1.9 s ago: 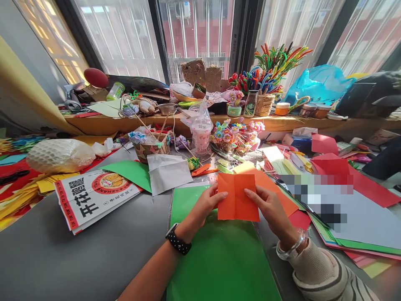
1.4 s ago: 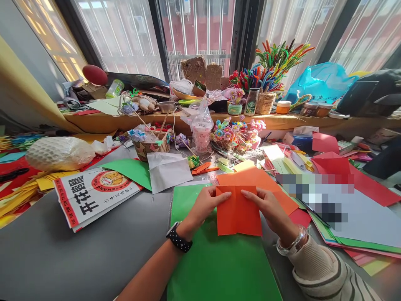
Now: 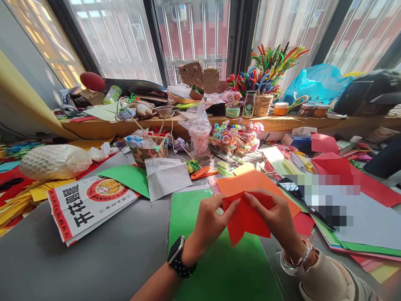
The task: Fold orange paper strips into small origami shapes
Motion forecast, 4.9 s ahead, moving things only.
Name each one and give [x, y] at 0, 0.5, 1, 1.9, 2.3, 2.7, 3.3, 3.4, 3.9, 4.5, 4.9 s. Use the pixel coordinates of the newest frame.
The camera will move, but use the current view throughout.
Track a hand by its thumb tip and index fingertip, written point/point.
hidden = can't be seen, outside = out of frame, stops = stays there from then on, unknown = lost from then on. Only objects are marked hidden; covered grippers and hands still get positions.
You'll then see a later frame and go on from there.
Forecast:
orange paper piece: [245, 217] [243, 219] [246, 218] [251, 219] [251, 220] [243, 226] [242, 225] stops
left hand: [236, 202]/[235, 209] [232, 202]/[236, 201] [235, 203]/[234, 207] [236, 211]/[243, 203] [236, 213]/[244, 203] [236, 199]/[235, 202] [231, 202]/[235, 200] [232, 203]/[236, 199] [232, 204]/[238, 200] [232, 203]/[237, 200] [233, 197]/[234, 202]
right hand: [247, 197]/[243, 199] [244, 197]/[240, 199] [247, 197]/[243, 199] [248, 199]/[243, 200] [246, 200]/[242, 201] [245, 197]/[240, 201] [242, 198]/[236, 199] stops

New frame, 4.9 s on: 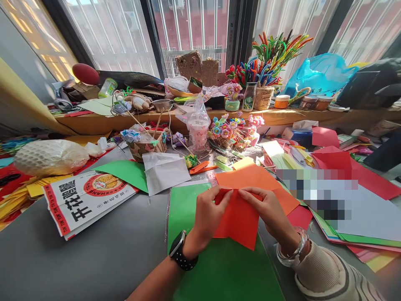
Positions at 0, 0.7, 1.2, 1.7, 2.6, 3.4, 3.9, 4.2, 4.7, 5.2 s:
left hand: [231, 191]/[232, 196] [231, 190]/[230, 197] [234, 193]/[232, 199] [234, 194]/[233, 200] [234, 195]/[234, 199] [234, 195]/[229, 204] stops

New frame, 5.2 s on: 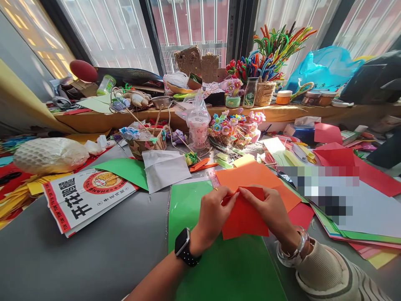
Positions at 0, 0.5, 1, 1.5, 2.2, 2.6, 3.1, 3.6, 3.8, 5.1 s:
orange paper piece: [243, 214] [243, 214] [242, 214] [242, 212] [241, 212] [241, 211] [241, 210] [239, 207] [240, 203] [239, 201]
left hand: [235, 193]/[232, 202] [235, 194]/[232, 202] [236, 192]/[232, 199] [236, 191]/[232, 199] [235, 192]/[230, 200] [235, 191]/[233, 195] [234, 190]/[234, 190] [233, 188]/[231, 189] [233, 188]/[233, 187] [235, 191]/[234, 193]

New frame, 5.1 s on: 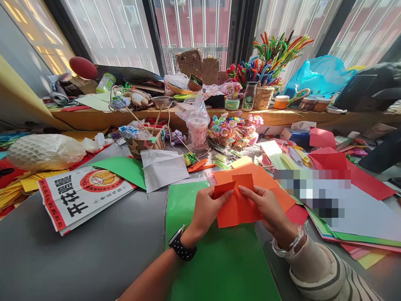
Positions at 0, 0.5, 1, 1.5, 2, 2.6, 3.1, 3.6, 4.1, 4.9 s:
orange paper piece: [236, 201] [235, 195] [235, 195] [237, 197] [235, 194] [233, 193] [234, 192] [236, 193] [236, 192] [241, 188]
left hand: [232, 192]/[231, 194] [232, 191]/[232, 190] [232, 190]/[233, 190] [232, 191]/[233, 195] [234, 193]/[234, 195] [233, 191]/[233, 190] [232, 192]/[232, 194] [233, 193]/[232, 197] [233, 193]/[232, 197] [234, 201]/[242, 200]
right hand: [242, 188]/[236, 190] [243, 188]/[237, 191] [242, 188]/[237, 189] [242, 187]/[235, 189] [241, 190]/[236, 191] [241, 191]/[236, 191] [239, 192]/[236, 195] [239, 191]/[235, 193] [239, 191]/[235, 193] [249, 182]/[243, 185]

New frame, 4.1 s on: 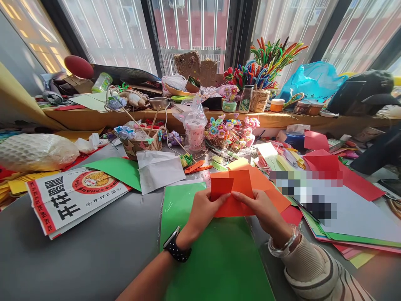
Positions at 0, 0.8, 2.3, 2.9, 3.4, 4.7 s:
orange paper piece: [232, 194] [238, 189] [233, 222] [232, 219] [232, 218] [237, 205]
left hand: [229, 194]/[228, 199] [230, 202]/[238, 202] [229, 199]/[231, 201] [229, 195]/[231, 198] [230, 194]/[229, 188] [226, 191]/[214, 182]
right hand: [235, 193]/[232, 195] [246, 183]/[239, 186] [235, 196]/[233, 204] [236, 195]/[233, 200] [238, 194]/[236, 197] [239, 188]/[233, 189]

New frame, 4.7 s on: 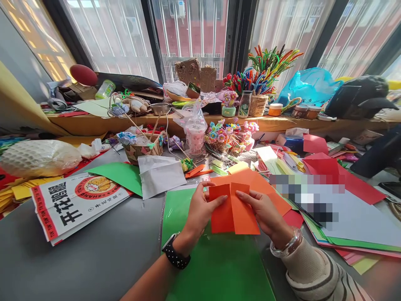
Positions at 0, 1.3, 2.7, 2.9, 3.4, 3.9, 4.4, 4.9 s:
orange paper piece: [237, 209] [242, 200] [232, 197] [231, 192] [221, 190] stops
left hand: [226, 195]/[215, 186] [226, 194]/[213, 185] [225, 194]/[224, 198] [225, 192]/[223, 197] [230, 197]/[230, 187] [227, 196]/[226, 185] [222, 193]/[223, 187] [220, 190]/[221, 188]
right hand: [239, 192]/[233, 193] [239, 193]/[233, 193] [238, 197]/[232, 196] [240, 194]/[237, 193] [236, 201]/[230, 199] [235, 200]/[233, 188] stops

